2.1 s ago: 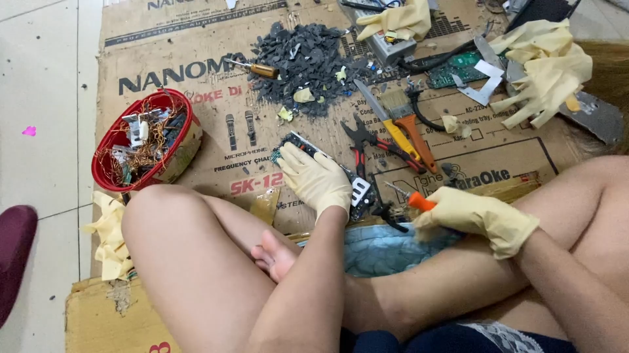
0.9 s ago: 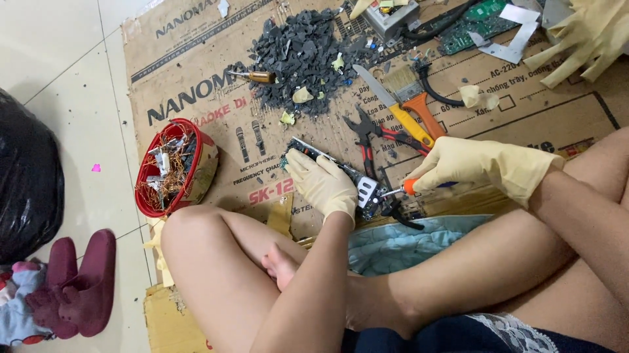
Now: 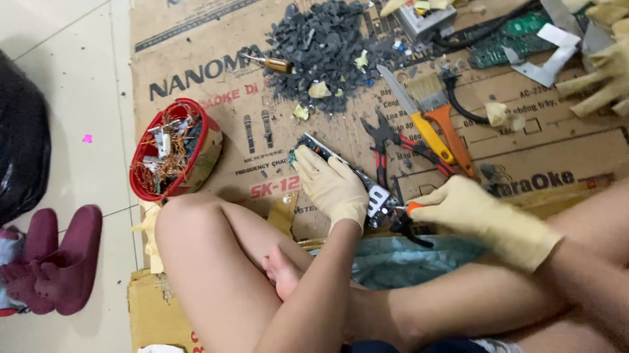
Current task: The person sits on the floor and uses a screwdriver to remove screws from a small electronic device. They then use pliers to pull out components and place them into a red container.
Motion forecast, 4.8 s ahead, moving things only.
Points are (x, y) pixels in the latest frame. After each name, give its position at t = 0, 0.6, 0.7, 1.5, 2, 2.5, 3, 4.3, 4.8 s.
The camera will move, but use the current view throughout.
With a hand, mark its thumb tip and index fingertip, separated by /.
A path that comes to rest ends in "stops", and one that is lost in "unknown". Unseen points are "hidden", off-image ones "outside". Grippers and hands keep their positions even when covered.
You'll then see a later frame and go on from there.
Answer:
orange and blue screwdriver: (417, 209) (398, 222) (402, 221) (403, 219) (398, 214) (411, 207) (399, 211) (412, 240) (427, 217)
green circuit board with white socket: (349, 183) (348, 181) (347, 179) (348, 180) (345, 179) (352, 182) (349, 181) (357, 171) (360, 166)
left hand: (335, 161)/(303, 148) (336, 158)/(303, 147) (337, 157)/(303, 146) (337, 157)/(303, 146) (337, 157)/(303, 146) (340, 160)/(308, 148) (339, 157)/(305, 146) (348, 149)/(312, 139) (348, 144)/(312, 135)
right hand: (407, 222)/(415, 208) (396, 221)/(402, 214) (400, 223)/(406, 215) (408, 218)/(408, 213) (401, 211)/(400, 210) (407, 205)/(405, 214) (405, 206)/(389, 216) (398, 247)/(407, 229) (424, 231)/(430, 195)

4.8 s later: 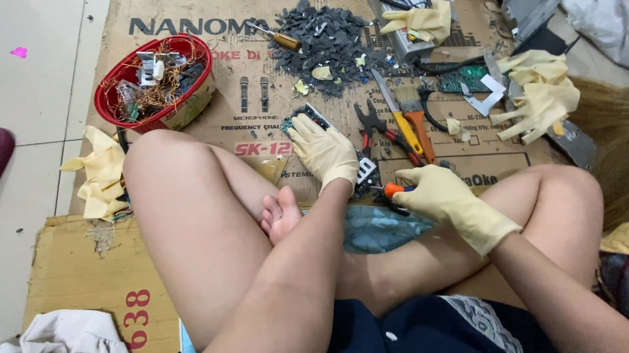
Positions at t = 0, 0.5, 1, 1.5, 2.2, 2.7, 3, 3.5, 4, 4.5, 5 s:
orange and blue screwdriver: (395, 190) (392, 183) (394, 179) (401, 157) (398, 159) (388, 176) (383, 189) (395, 174) (382, 181) (380, 183) (391, 170)
left hand: (331, 130)/(300, 116) (329, 130)/(298, 116) (345, 158)/(303, 157) (346, 154)/(319, 164) (346, 154)/(319, 165) (349, 155)/(320, 164) (349, 155)/(318, 164) (351, 154)/(323, 162) (343, 153)/(324, 165) (346, 154)/(318, 162) (348, 156)/(319, 166)
right hand: (395, 198)/(397, 175) (415, 133)/(406, 159) (406, 114)/(399, 151) (432, 82)/(409, 137) (440, 87)/(427, 134) (409, 120)/(395, 153) (399, 137)/(385, 169) (413, 124)/(394, 163) (418, 118)/(412, 155) (393, 125)/(380, 164) (427, 113)/(409, 160)

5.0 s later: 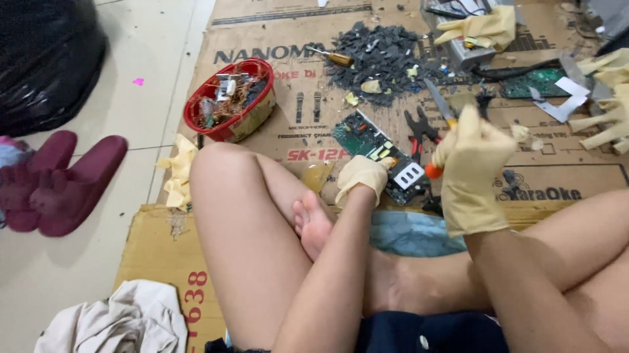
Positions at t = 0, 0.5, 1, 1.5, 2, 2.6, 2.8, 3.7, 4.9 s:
orange and blue screwdriver: (434, 170) (444, 154) (422, 184) (416, 196) (432, 202) (429, 222) (430, 224) (419, 202) (400, 212)
green circuit board with white socket: (382, 156) (381, 157) (382, 151) (380, 155) (380, 158) (383, 163) (382, 165) (342, 178) (336, 182)
left hand: (394, 160)/(365, 170) (387, 162)/(365, 176) (393, 158)/(368, 169) (393, 159)/(366, 169) (382, 167)/(359, 172) (368, 199)/(412, 159) (364, 199)/(397, 163) (379, 141)/(373, 156) (368, 151)/(361, 166)
right hand: (476, 109)/(454, 159) (490, 88)/(470, 134) (445, 133)/(428, 155) (430, 145)/(418, 169) (450, 175)/(453, 204) (436, 230)/(439, 230) (439, 232)/(440, 232) (412, 203)/(411, 211) (401, 201)/(395, 213)

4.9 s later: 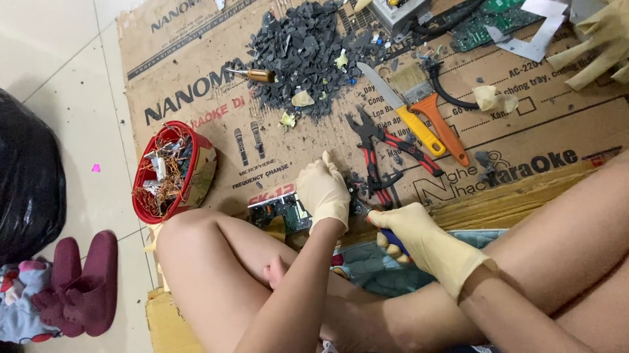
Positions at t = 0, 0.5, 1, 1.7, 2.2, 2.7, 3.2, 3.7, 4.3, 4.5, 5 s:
orange and blue screwdriver: (380, 221) (362, 224) (372, 229) (368, 221) (363, 216) (374, 231) (374, 229) (372, 229) (369, 226) (371, 227) (384, 217)
right hand: (375, 212)/(377, 219) (351, 221)/(352, 228) (369, 227)/(363, 233) (367, 214)/(367, 230) (356, 211)/(359, 220) (369, 226)/(371, 235) (369, 227)/(376, 230) (367, 227)/(373, 233) (364, 224)/(364, 234) (365, 227)/(368, 231) (373, 219)/(383, 222)

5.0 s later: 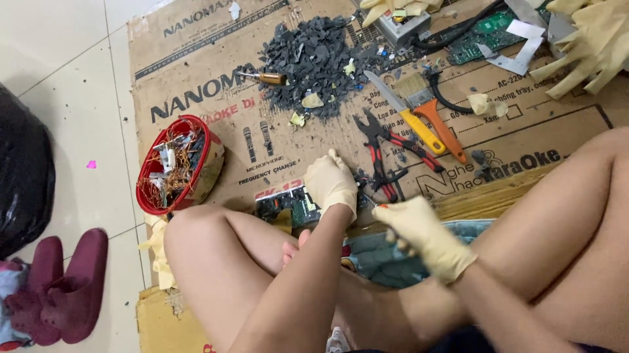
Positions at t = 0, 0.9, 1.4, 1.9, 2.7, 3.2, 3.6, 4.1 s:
orange and blue screwdriver: (384, 209) (366, 209) (385, 211) (382, 200) (400, 195) (405, 197) (399, 204) (435, 179)
green circuit board with white socket: (309, 202) (311, 203) (310, 201) (306, 201) (307, 201) (314, 191) (320, 198) (338, 165)
left hand: (333, 152)/(336, 173) (332, 153)/(334, 171) (334, 151)/(335, 169) (333, 153)/(334, 170) (332, 147)/(335, 167) (343, 144)/(335, 154) (336, 232)/(328, 174) (365, 172)/(339, 150)
right hand: (375, 210)/(382, 215) (357, 207)/(366, 218) (380, 209)/(381, 233) (380, 201)/(385, 215) (402, 181)/(389, 200) (399, 206)/(406, 206) (394, 209)/(400, 219) (432, 180)/(426, 194)

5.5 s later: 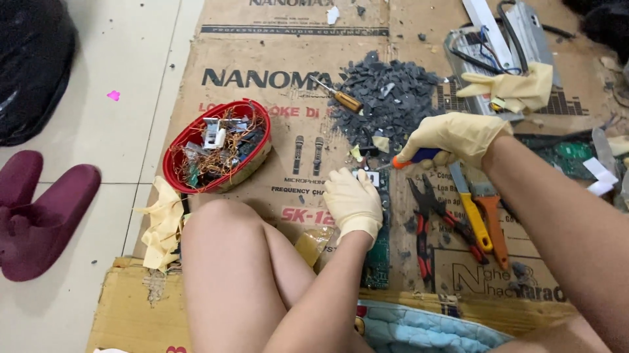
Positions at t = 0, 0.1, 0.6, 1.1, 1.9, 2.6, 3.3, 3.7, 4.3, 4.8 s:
orange and blue screwdriver: (405, 160) (402, 159) (397, 158) (399, 154) (394, 163) (392, 169) (390, 170) (390, 170) (407, 198) (395, 174)
right hand: (396, 161)/(415, 167) (391, 161)/(416, 163) (411, 166)/(394, 164) (391, 155)/(408, 152) (385, 163)/(399, 169) (393, 163)/(408, 164) (397, 159)/(404, 175) (396, 157)/(408, 171) (399, 201)/(410, 220) (386, 173)/(406, 192)

